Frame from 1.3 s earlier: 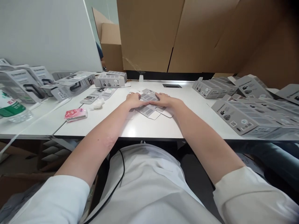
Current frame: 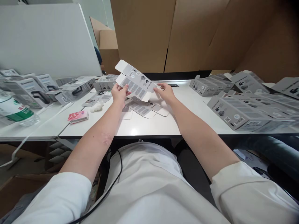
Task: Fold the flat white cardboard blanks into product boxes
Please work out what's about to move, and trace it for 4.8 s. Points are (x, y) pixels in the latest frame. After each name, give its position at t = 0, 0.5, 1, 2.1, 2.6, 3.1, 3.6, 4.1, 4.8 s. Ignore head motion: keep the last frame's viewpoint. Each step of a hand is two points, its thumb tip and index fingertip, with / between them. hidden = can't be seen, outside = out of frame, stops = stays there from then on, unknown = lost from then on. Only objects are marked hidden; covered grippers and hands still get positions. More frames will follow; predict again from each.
white cardboard box blank: (136, 82) (131, 82) (142, 83) (151, 83) (136, 67) (135, 71) (128, 74) (125, 81) (124, 77)
left hand: (129, 84)/(123, 82) (131, 80)/(135, 80) (133, 82)/(130, 85) (141, 89)/(140, 88) (138, 84)/(132, 85) (144, 91)/(141, 87) (145, 97)/(144, 88) (143, 97)/(141, 82) (142, 86)/(136, 85)
right hand: (153, 89)/(156, 86) (153, 88)/(151, 86) (164, 75)/(166, 74) (159, 75)/(158, 81) (144, 94)/(147, 93) (145, 88)/(147, 89) (147, 89)/(146, 91) (141, 99)/(146, 101) (140, 91)/(142, 100)

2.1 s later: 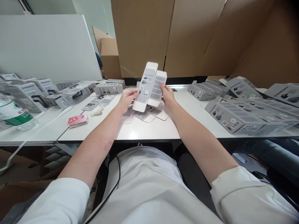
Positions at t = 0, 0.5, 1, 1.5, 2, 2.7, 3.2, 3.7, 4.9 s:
white cardboard box blank: (150, 88) (136, 72) (135, 76) (128, 79) (125, 86) (124, 82) (133, 91) (146, 87) (151, 89)
left hand: (141, 94)/(139, 92) (137, 89)/(132, 89) (144, 95)/(141, 91) (144, 101)/(143, 92) (143, 101)/(141, 87) (141, 91)/(136, 89) (135, 83)/(141, 90) (148, 98)/(143, 96) (151, 105)/(146, 100)
right hand: (158, 80)/(157, 86) (144, 98)/(146, 97) (145, 92)/(147, 93) (146, 93)/(145, 95) (141, 103)/(145, 105) (140, 96)/(141, 104) (158, 76)/(151, 85) (153, 80)/(147, 84) (151, 82)/(155, 82)

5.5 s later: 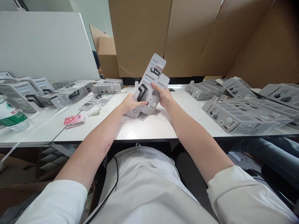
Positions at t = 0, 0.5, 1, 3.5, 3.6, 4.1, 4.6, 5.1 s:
white cardboard box blank: (149, 88) (140, 81) (138, 82) (133, 83) (134, 83) (137, 83) stops
left hand: (149, 103)/(144, 101) (144, 92)/(140, 92) (139, 91)/(133, 87) (131, 80)/(138, 88) unknown
right hand: (149, 82)/(152, 82) (147, 84)/(147, 86) (147, 86)/(147, 85) (140, 95)/(143, 102) (139, 96)/(143, 102) (142, 98)/(144, 103) (143, 91)/(145, 104) (142, 89)/(146, 103)

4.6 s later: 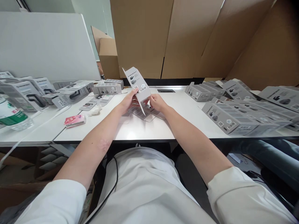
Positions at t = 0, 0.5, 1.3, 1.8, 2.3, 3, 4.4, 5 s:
white cardboard box blank: (138, 85) (138, 86) (137, 85) (136, 84) (137, 85) (137, 84) (133, 85) (131, 84)
left hand: (139, 86)/(141, 96) (140, 87)/(142, 97) (140, 87)/(141, 94) (139, 87)/(141, 93) (142, 90)/(142, 94) (142, 89)/(142, 94) (135, 83)/(133, 89) (129, 79)/(130, 89)
right hand: (143, 91)/(145, 105) (143, 89)/(146, 104) (141, 89)/(146, 102) (141, 93)/(147, 102) (145, 97)/(149, 101) (144, 98)/(148, 100) unknown

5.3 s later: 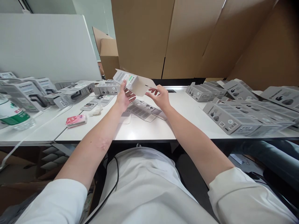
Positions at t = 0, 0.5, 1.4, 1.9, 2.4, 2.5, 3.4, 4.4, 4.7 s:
white cardboard box blank: (130, 82) (134, 82) stops
left hand: (126, 77)/(131, 87) (128, 77)/(134, 87) (141, 86)/(139, 92) (143, 88)/(141, 92) (140, 85)/(140, 90) (141, 85)/(140, 91) (141, 86)/(141, 92) (142, 88)/(141, 92) (138, 83)/(138, 90)
right hand: (143, 92)/(148, 92) (143, 94)/(147, 97) (143, 93)/(151, 99) unknown

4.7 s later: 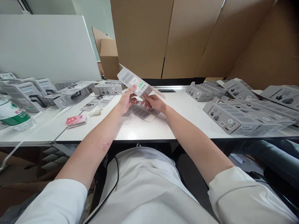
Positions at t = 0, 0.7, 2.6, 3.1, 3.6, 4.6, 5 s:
white cardboard box blank: (135, 83) (134, 84) (137, 96) (136, 96) (137, 97) (138, 92) (126, 86)
right hand: (140, 91)/(142, 105) (143, 89)/(143, 96) (143, 96)/(148, 105) (139, 98)/(146, 104) (141, 98)/(152, 105) (141, 100)/(150, 105) (144, 93)/(149, 101)

